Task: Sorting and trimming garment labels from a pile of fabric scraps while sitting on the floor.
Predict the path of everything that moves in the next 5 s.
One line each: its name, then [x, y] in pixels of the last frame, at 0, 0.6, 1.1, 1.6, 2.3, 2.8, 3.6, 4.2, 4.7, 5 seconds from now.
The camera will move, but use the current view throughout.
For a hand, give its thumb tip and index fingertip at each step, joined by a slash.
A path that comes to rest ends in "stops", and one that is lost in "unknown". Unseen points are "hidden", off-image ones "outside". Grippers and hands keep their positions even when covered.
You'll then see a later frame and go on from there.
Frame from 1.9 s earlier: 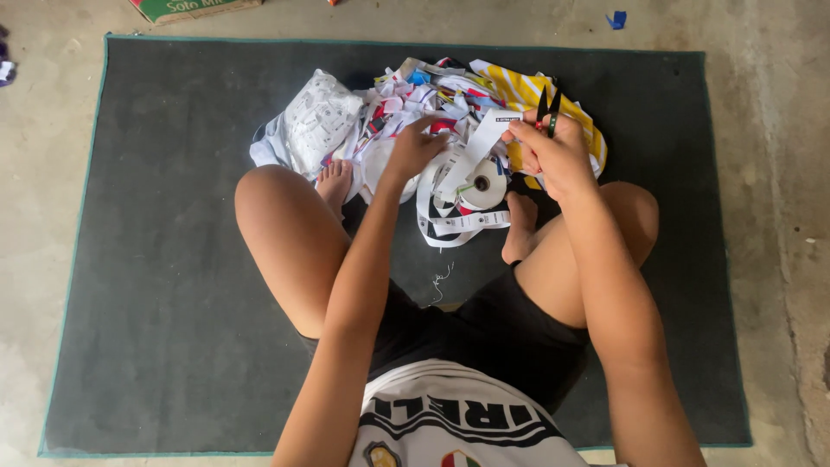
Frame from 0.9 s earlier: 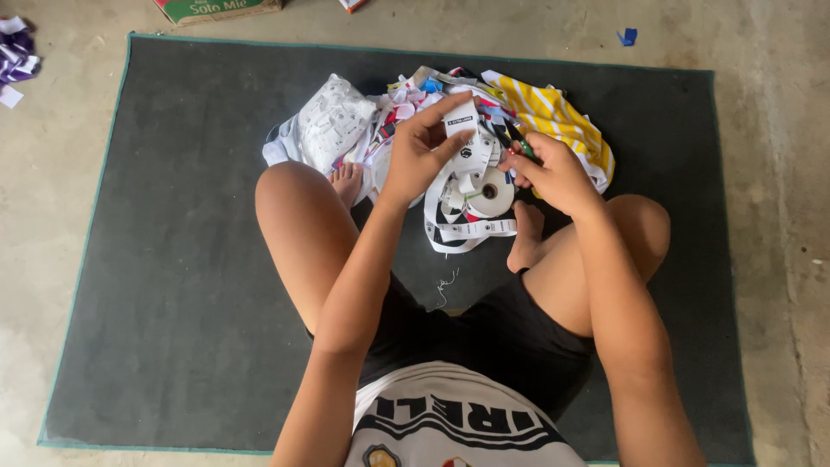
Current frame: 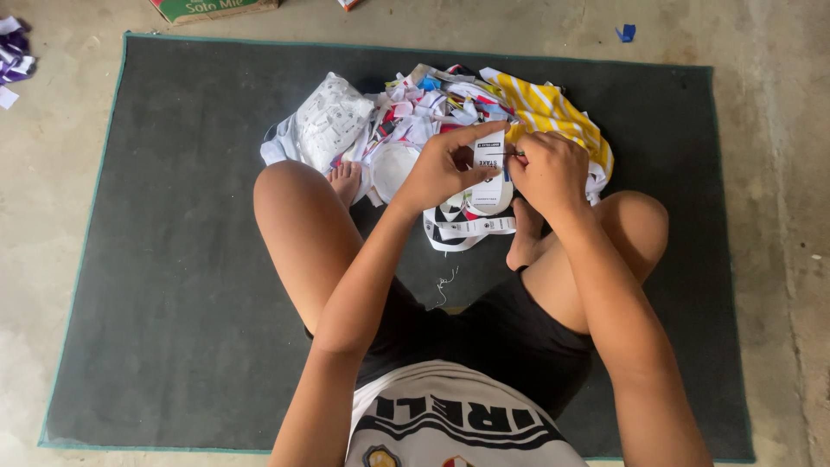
thread snips: [511, 152] [510, 152] [511, 152] [510, 153] [509, 154] [509, 155] [505, 155] [572, 118] [629, 107] [607, 115]
white printed label ribbon: [488, 175] [487, 175] [488, 174] [488, 175] [488, 176] [489, 176] [489, 175] [494, 145] [520, 150] [510, 160]
cut white label: hidden hidden hidden hidden hidden hidden hidden [493, 214] [446, 178] hidden
left hand: [495, 173]/[504, 123] [496, 172]/[503, 123] [497, 171]/[504, 120] [497, 171]/[504, 121] [498, 173]/[504, 122] [498, 174]/[505, 122] [497, 174]/[504, 121] [493, 216]/[517, 181] [441, 190]/[451, 169] [424, 172]/[424, 156]
right hand: [515, 151]/[528, 166] [514, 151]/[527, 166] [515, 151]/[528, 164] [516, 151]/[527, 166] [515, 153]/[523, 163] [516, 154]/[525, 163] [514, 156]/[521, 161] [529, 130]/[515, 112] [578, 107]/[569, 100] [555, 112]/[552, 100]

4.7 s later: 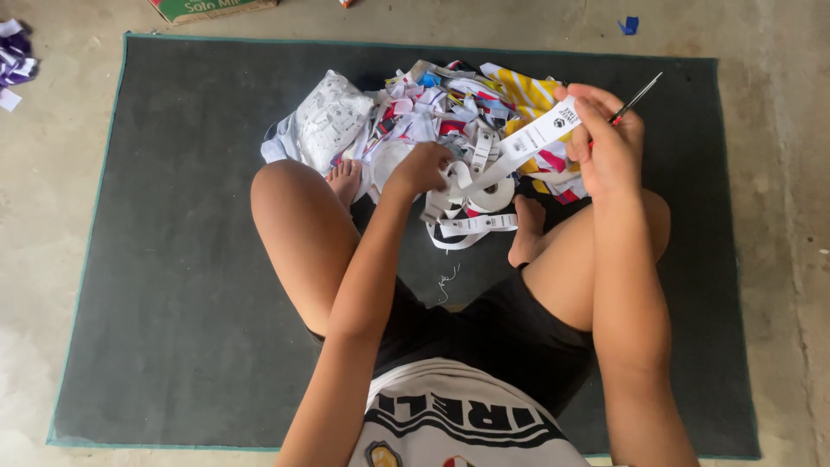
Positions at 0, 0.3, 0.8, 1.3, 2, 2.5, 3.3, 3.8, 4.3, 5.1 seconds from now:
thread snips: [632, 101] [609, 110] [584, 118] [585, 112] [546, 126] [526, 141] [521, 145] [517, 151] stops
white printed label ribbon: [521, 147] [511, 157] [504, 162] [517, 176] [485, 145] [488, 151] [494, 168] stops
left hand: [442, 187]/[452, 167] [425, 170]/[425, 154] [491, 130]/[486, 98] [512, 200]/[517, 130] [491, 152]/[475, 101] [498, 153]/[492, 113] [504, 169]/[513, 132] stops
right hand: [580, 102]/[571, 95] [556, 108]/[553, 95] [531, 125]/[524, 109] [535, 123]/[524, 106] [519, 123]/[544, 139] [517, 141]/[522, 125] [520, 150]/[536, 160] stops

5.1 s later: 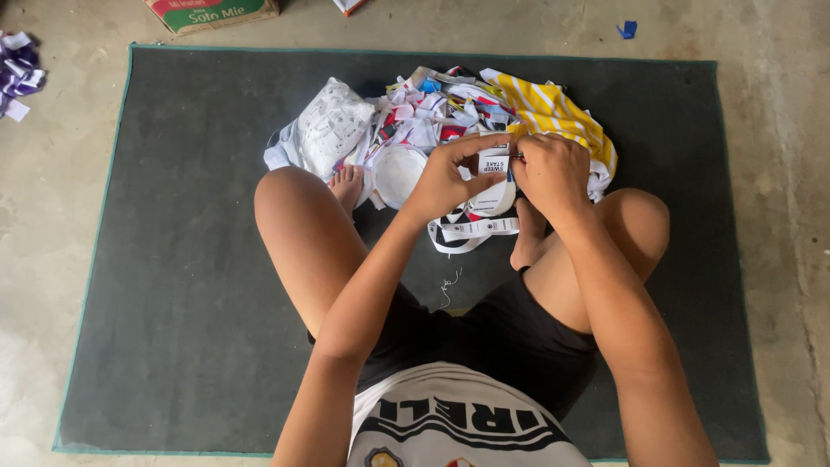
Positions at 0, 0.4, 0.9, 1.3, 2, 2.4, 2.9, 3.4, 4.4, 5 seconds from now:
thread snips: [512, 156] [512, 157] [510, 158] [510, 155] [601, 105] [627, 101] [587, 118] [574, 115] [540, 126] [522, 143]
white printed label ribbon: [492, 176] [491, 178] [492, 178] [488, 147] [523, 154] [535, 161] [522, 166] [494, 170] [476, 159] [481, 159]
cut white label: hidden hidden hidden [486, 186] [470, 232] hidden hidden hidden hidden hidden
left hand: [504, 178]/[511, 137] [507, 177]/[513, 135] [506, 177]/[514, 137] [499, 170]/[501, 125] [484, 228]/[507, 208] [438, 174]/[453, 140] [411, 172]/[405, 149] [498, 148]/[491, 111] [485, 158]/[483, 110] [490, 161]/[491, 119]
right hand: [520, 155]/[530, 164] [522, 155]/[529, 166] [521, 157]/[525, 166] [515, 154]/[521, 159] [556, 111]/[544, 102] [581, 102]/[574, 102] [543, 113]/[541, 106] [529, 126]/[518, 116] [524, 131]/[539, 139] [515, 146]/[536, 155]

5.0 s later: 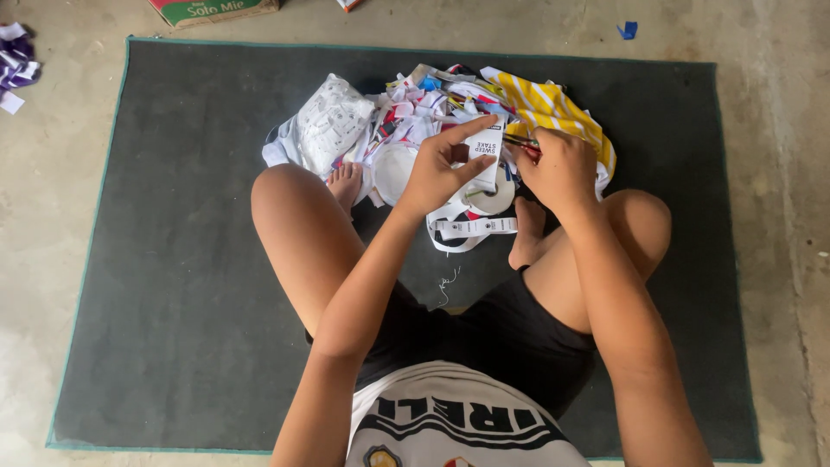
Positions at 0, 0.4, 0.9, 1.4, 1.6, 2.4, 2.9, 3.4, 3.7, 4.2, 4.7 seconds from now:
thread snips: [523, 143] [515, 147] [513, 148] [512, 148] [512, 148] [510, 148] [508, 148] [504, 147] [547, 125] [625, 102] [649, 108]
white printed label ribbon: [482, 158] [484, 176] [483, 176] [485, 176] [485, 177] [484, 177] [484, 178] [484, 178] [482, 147] [535, 135] [546, 132]
cut white label: hidden hidden hidden hidden hidden hidden hidden hidden [475, 190] [481, 214] [461, 182]
left hand: [491, 160]/[493, 118] [498, 167]/[502, 129] [498, 167]/[502, 129] [498, 168]/[502, 127] [499, 168]/[503, 126] [500, 168]/[501, 125] [500, 169]/[502, 125] [500, 171]/[502, 124] [494, 166]/[492, 116] [505, 205]/[523, 167] [465, 201]/[473, 169]
right hand: [516, 146]/[537, 154] [520, 151]/[531, 158] [516, 151]/[527, 157] [515, 150]/[528, 157] [517, 149]/[528, 158] [519, 149]/[522, 151] [516, 147]/[520, 151] [512, 149]/[520, 150] [525, 127]/[530, 127] [603, 94]/[586, 90] [629, 90]/[620, 80]

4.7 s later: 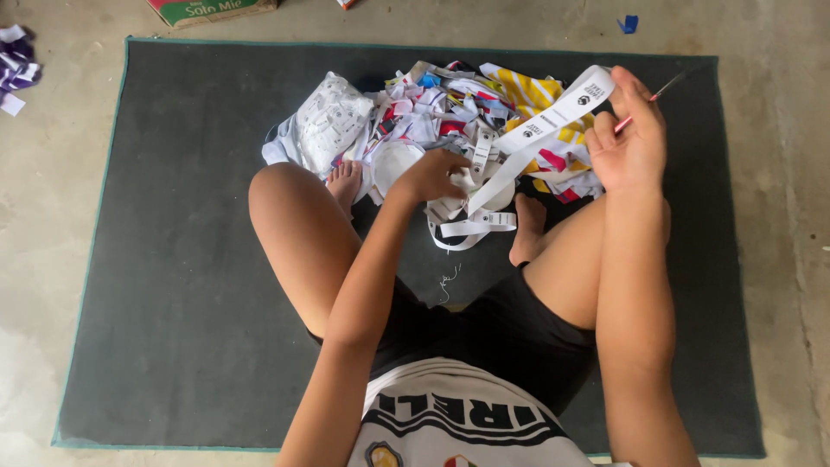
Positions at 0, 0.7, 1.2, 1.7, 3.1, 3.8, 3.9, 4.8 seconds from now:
thread snips: [648, 101] [618, 101] [586, 108] [587, 104] [540, 118] [530, 144] [527, 145] [522, 146]
white printed label ribbon: [545, 127] [519, 146] [510, 150] [514, 168] [480, 152] [496, 165] stops
cut white label: [460, 179] [417, 160] hidden hidden hidden hidden hidden hidden
left hand: [464, 198]/[472, 165] [423, 167]/[418, 147] [505, 168]/[509, 127] [506, 191]/[517, 134] [483, 150]/[481, 111] [497, 171]/[504, 125] stops
right hand: [628, 84]/[619, 73] [582, 101]/[572, 92] [555, 121]/[542, 104] [559, 112]/[551, 95] [534, 126]/[530, 127] [536, 143]/[545, 148] [531, 146]/[540, 147] [531, 150]/[532, 148]

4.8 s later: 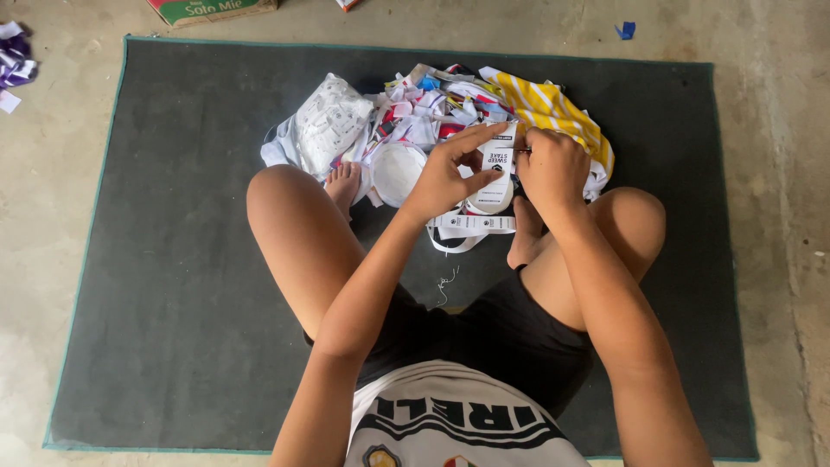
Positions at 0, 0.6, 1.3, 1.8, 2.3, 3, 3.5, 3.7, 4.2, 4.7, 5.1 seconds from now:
thread snips: [521, 149] [522, 149] [520, 149] [518, 150] [561, 131] [652, 115] [600, 127] [586, 132] [599, 118] [596, 117] [541, 121]
white printed label ribbon: [495, 169] [496, 168] [496, 168] [496, 168] [502, 135] [555, 133] [529, 154] [519, 155] [514, 155] [500, 176] [475, 163]
cut white label: hidden hidden hidden hidden [491, 187] [438, 166] hidden hidden hidden hidden hidden
left hand: [498, 175]/[505, 127] [498, 175]/[504, 128] [498, 175]/[506, 127] [499, 176]/[506, 127] [499, 180]/[511, 145] [440, 180]/[447, 140] [412, 175]/[411, 152] [448, 145]/[442, 122] [504, 186]/[505, 124] [497, 185]/[517, 146] [483, 156]/[489, 118]
right hand: [531, 153]/[531, 151] [530, 150]/[530, 149] [530, 152]/[523, 150] [529, 152]/[524, 150] [516, 136]/[503, 109] [610, 99]/[603, 86] [560, 110]/[556, 96] [541, 119]/[536, 107] [551, 114]/[535, 98] [552, 110]/[543, 100] [527, 136]/[528, 137]

